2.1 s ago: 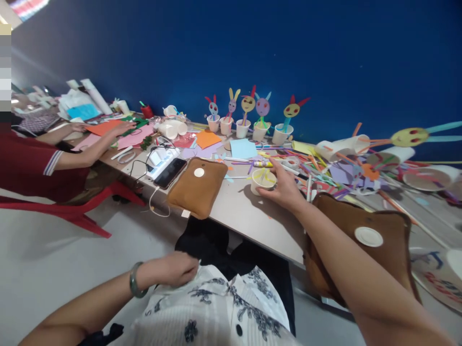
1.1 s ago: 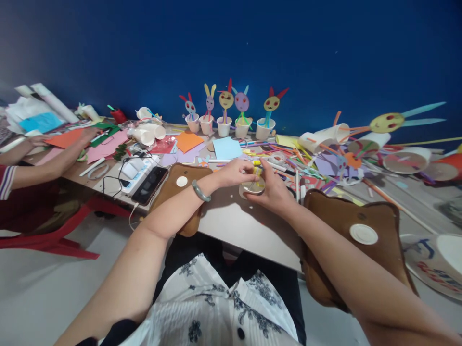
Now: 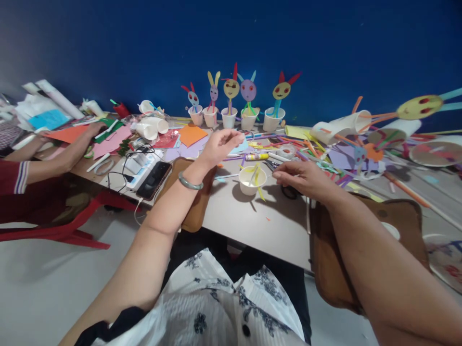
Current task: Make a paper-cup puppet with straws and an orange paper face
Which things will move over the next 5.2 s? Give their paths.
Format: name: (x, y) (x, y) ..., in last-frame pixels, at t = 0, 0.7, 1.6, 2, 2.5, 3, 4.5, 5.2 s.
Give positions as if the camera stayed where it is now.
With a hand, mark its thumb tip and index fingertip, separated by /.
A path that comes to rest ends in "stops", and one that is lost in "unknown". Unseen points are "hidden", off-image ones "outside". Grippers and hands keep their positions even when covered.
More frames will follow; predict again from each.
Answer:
left hand: (246, 135)/(244, 141) (245, 190)/(247, 177) (264, 193)/(262, 191) (261, 187)/(258, 189) (261, 184)/(258, 185) (214, 191)/(204, 177) (190, 184)/(189, 185) (215, 175)/(220, 170)
right hand: (271, 175)/(275, 178) (266, 177)/(265, 169) (262, 180)/(265, 187) (261, 181)/(264, 187) (263, 186)/(264, 186) (270, 180)/(266, 180) (277, 175)/(264, 167) (271, 182)/(261, 180)

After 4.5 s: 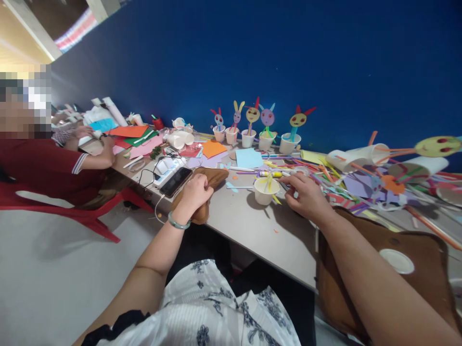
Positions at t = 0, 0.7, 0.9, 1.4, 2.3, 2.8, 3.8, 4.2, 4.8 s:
white paper cup with yellow strips: (266, 190) (266, 191) (268, 189) (277, 180) (279, 183) (265, 194) (262, 195) (264, 195) (266, 197)
left hand: (207, 188)/(206, 188) (230, 183)/(235, 180) (229, 185)/(230, 180) (229, 182)/(234, 177) (229, 164)/(219, 171) (245, 185)/(244, 175) (276, 188)/(270, 185) (274, 185)/(269, 187) (271, 183)/(261, 186)
right hand: (288, 191)/(276, 182) (282, 196)/(272, 193) (284, 194)/(280, 194) (297, 182)/(292, 184) (295, 183)/(291, 186) (282, 194)/(276, 197) (268, 200)/(267, 183) stops

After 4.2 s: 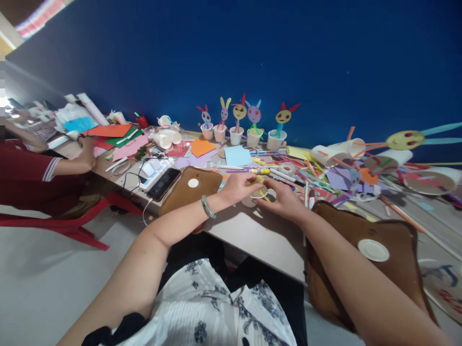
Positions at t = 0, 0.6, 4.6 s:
left hand: (263, 184)/(258, 186) (260, 182)/(251, 185) (90, 106)/(82, 108)
right hand: (254, 198)/(253, 182) (255, 199)/(254, 182) (287, 168)/(283, 173)

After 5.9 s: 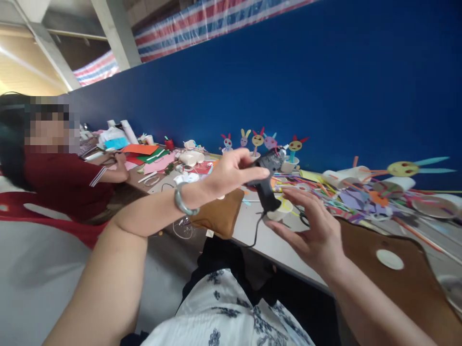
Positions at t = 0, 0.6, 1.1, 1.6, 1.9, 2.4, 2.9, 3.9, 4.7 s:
black hot glue gun: (267, 173) (320, 210) (324, 223) (331, 224) (332, 220) (323, 205) (305, 197) (306, 198) (307, 200)
left hand: (272, 170)/(248, 169) (294, 210)/(282, 210) (289, 223)/(279, 217) (272, 211)/(266, 190) (282, 217)/(289, 196) (286, 210)/(280, 207) (281, 209)/(274, 208) stops
right hand: (268, 218)/(282, 195) (308, 223)/(301, 218) (319, 229)/(302, 225) (322, 222)/(312, 228) (323, 220)/(313, 227) (311, 206)/(310, 223) (296, 197)/(305, 219) (294, 199)/(309, 224) (297, 202)/(310, 224)

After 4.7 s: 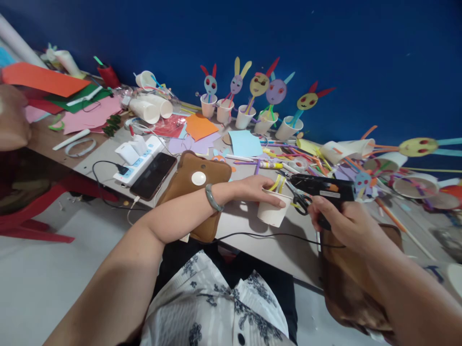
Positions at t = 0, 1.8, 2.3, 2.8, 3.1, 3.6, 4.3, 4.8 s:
black hot glue gun: (325, 192) (321, 192) (328, 193) (334, 189) (334, 187) (330, 187) (325, 188) (326, 188)

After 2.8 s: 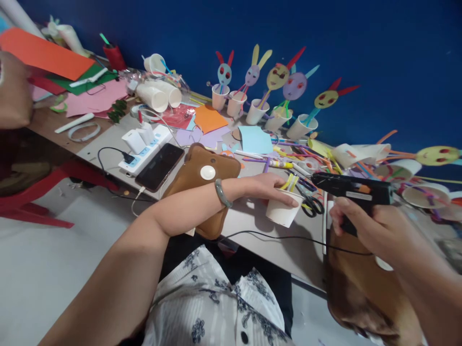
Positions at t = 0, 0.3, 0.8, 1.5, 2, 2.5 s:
black hot glue gun: (354, 193) (354, 191) (350, 191) (343, 191) (345, 191) (352, 191)

